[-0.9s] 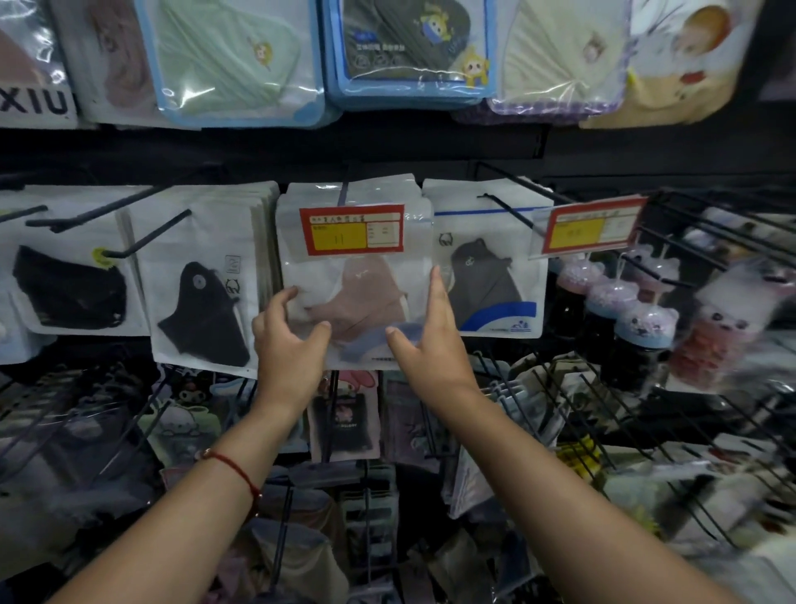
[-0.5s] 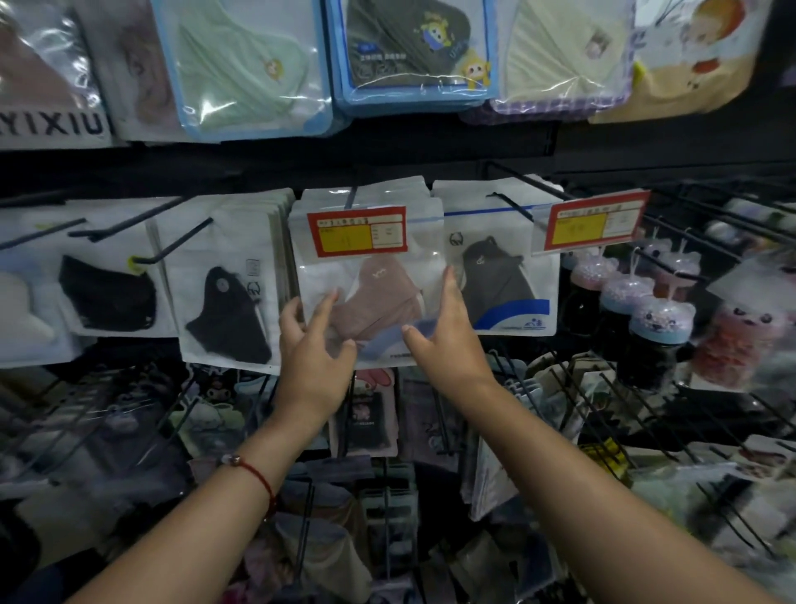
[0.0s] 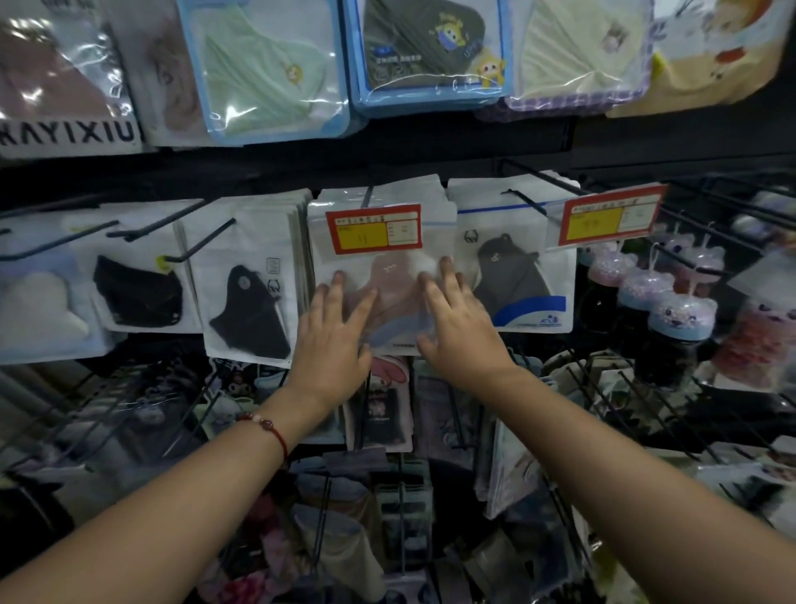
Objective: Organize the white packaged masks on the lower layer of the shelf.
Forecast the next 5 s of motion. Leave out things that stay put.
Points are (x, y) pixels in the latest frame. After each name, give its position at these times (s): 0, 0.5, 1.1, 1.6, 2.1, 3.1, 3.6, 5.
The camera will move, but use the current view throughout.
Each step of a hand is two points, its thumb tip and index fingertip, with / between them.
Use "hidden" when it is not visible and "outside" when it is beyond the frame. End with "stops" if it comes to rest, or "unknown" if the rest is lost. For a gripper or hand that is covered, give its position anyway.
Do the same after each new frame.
left hand: (367, 343)/(370, 285) (366, 340)/(372, 283) (430, 364)/(446, 310) (501, 355)/(511, 301) (496, 348)/(498, 294) (259, 377)/(242, 332) (209, 340)/(199, 328) (237, 306)/(214, 238)
right hand: (419, 333)/(426, 269) (419, 325)/(424, 264) (485, 360)/(502, 295) (532, 347)/(545, 283) (525, 343)/(532, 283) (308, 386)/(302, 321) (239, 356)/(274, 291) (260, 299)/(280, 233)

